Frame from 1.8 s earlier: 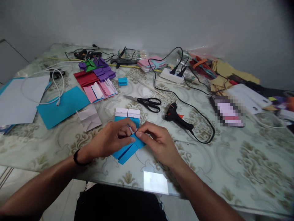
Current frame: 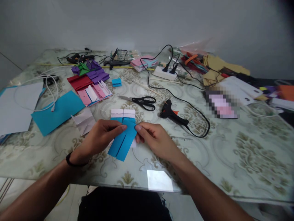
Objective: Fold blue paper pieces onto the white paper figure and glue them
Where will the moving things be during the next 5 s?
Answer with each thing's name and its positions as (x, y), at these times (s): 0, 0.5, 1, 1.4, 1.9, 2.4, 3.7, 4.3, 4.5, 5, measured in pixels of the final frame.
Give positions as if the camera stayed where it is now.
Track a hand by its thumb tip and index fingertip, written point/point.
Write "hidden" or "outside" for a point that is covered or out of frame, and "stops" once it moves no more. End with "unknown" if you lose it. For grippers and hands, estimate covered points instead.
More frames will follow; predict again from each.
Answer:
folded blue paper piece: (123, 142) (123, 143) (123, 146) (123, 150) (123, 152) (126, 147) (124, 145) (131, 150) (137, 145) (126, 139)
right hand: (134, 128)/(137, 142) (128, 134)/(135, 146) (131, 130)/(136, 143) (131, 133)/(133, 137) (131, 132)/(131, 135) (132, 130)/(134, 132) (140, 132)/(140, 132) (134, 133)/(135, 137) (140, 126)/(141, 129) (138, 130)/(128, 124)

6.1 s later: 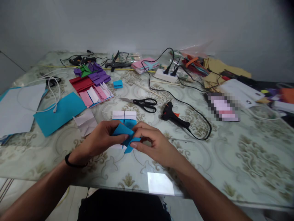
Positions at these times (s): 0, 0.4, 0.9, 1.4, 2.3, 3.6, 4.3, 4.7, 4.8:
folded blue paper piece: (127, 136) (130, 136) (129, 135) (129, 136) (128, 137) (131, 140) (126, 134) stops
left hand: (129, 136)/(127, 137) (131, 133)/(129, 138) (131, 133)/(128, 136) (131, 133)/(128, 136) (129, 131)/(130, 136) (130, 133)/(127, 144) (128, 126)/(128, 122) (129, 129)/(131, 124) (130, 131)/(131, 125)
right hand: (130, 144)/(133, 146) (131, 138)/(138, 135) (131, 135)/(136, 134) (132, 134)/(137, 137) (132, 133)/(144, 142) (137, 130)/(140, 140) (132, 131)/(140, 145) stops

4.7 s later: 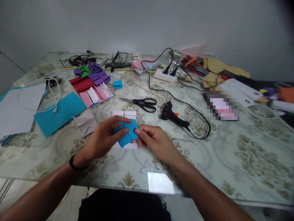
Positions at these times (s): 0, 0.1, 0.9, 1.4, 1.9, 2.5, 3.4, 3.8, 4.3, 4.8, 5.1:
folded blue paper piece: (126, 134) (126, 134) (127, 131) (126, 131) (127, 133) (128, 139) (134, 149) (131, 142) (131, 134) (136, 127) (135, 130)
left hand: (129, 129)/(131, 123) (130, 131)/(131, 125) (130, 131)/(131, 121) (131, 132)/(130, 117) (133, 136)/(134, 121) (131, 132)/(125, 142) (135, 144)/(122, 149) (133, 137)/(118, 144) (132, 131)/(117, 139) (133, 140)/(139, 125) (125, 139)/(133, 115)
right hand: (133, 129)/(139, 144) (132, 131)/(140, 144) (131, 136)/(140, 142) (129, 137)/(139, 140) (135, 131)/(139, 136) (133, 132)/(138, 138) (136, 134)/(140, 144) (135, 130)/(137, 138) (138, 125)/(142, 134) (141, 129)/(137, 126) (140, 130)/(136, 126)

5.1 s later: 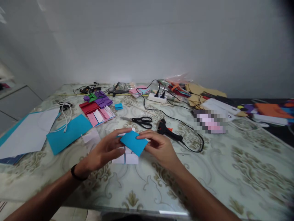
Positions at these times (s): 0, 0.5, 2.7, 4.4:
folded blue paper piece: (134, 142) (126, 149) (132, 162) (131, 163)
left hand: (127, 149)/(132, 130) (124, 149)/(127, 140) (126, 161)/(130, 164) (125, 163)/(128, 169)
right hand: (139, 143)/(135, 139) (132, 154)/(128, 154) (136, 160)/(134, 161) (135, 160)/(132, 164)

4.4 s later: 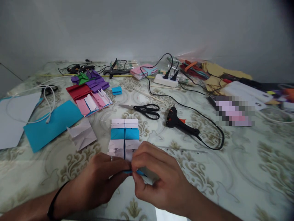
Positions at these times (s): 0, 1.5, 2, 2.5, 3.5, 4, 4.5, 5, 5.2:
folded blue paper piece: (132, 172) (131, 167) (130, 165) (124, 165) (132, 172) (127, 168) (128, 158) (136, 176) (137, 176)
left hand: (124, 169)/(127, 178) (123, 165)/(128, 170) (123, 164)/(129, 170) (122, 161)/(127, 163) (125, 170)/(135, 172) (123, 167)/(134, 168) (124, 156)/(130, 157) (131, 173)/(132, 184) (130, 173)/(129, 188)
right hand: (138, 169)/(135, 178) (136, 163)/(133, 172) (135, 162)/(132, 171) (145, 162)/(146, 166) (141, 172)/(139, 178) (145, 166)/(145, 170) (142, 155)/(144, 158) (134, 175)/(131, 183) (135, 176)/(133, 186)

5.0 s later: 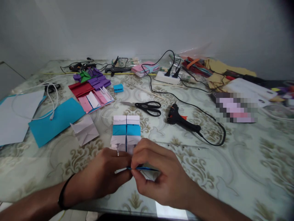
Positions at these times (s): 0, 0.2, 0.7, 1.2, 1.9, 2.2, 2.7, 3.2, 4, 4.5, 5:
folded blue paper piece: (138, 168) (138, 168) (138, 163) (136, 159) (133, 163) (128, 165) (122, 150) (123, 160) (130, 143) (133, 149) (132, 145)
left hand: (133, 166)/(134, 176) (132, 166)/(131, 180) (131, 166)/(137, 172) (132, 163)/(141, 162) (133, 167)/(140, 169) (130, 168)/(143, 167) (126, 142)/(127, 133) (126, 147)/(132, 139) (129, 166)/(129, 145) (131, 167)/(129, 156) (125, 151)/(130, 140)
right hand: (136, 167)/(134, 174) (137, 168)/(135, 176) (143, 162)/(141, 167) (143, 159)/(141, 162) (141, 162)/(139, 167) (142, 163)/(141, 168) (140, 153)/(134, 150) (132, 168)/(128, 163) (133, 157)/(135, 152) (133, 155)/(134, 153) (134, 149)/(137, 144)

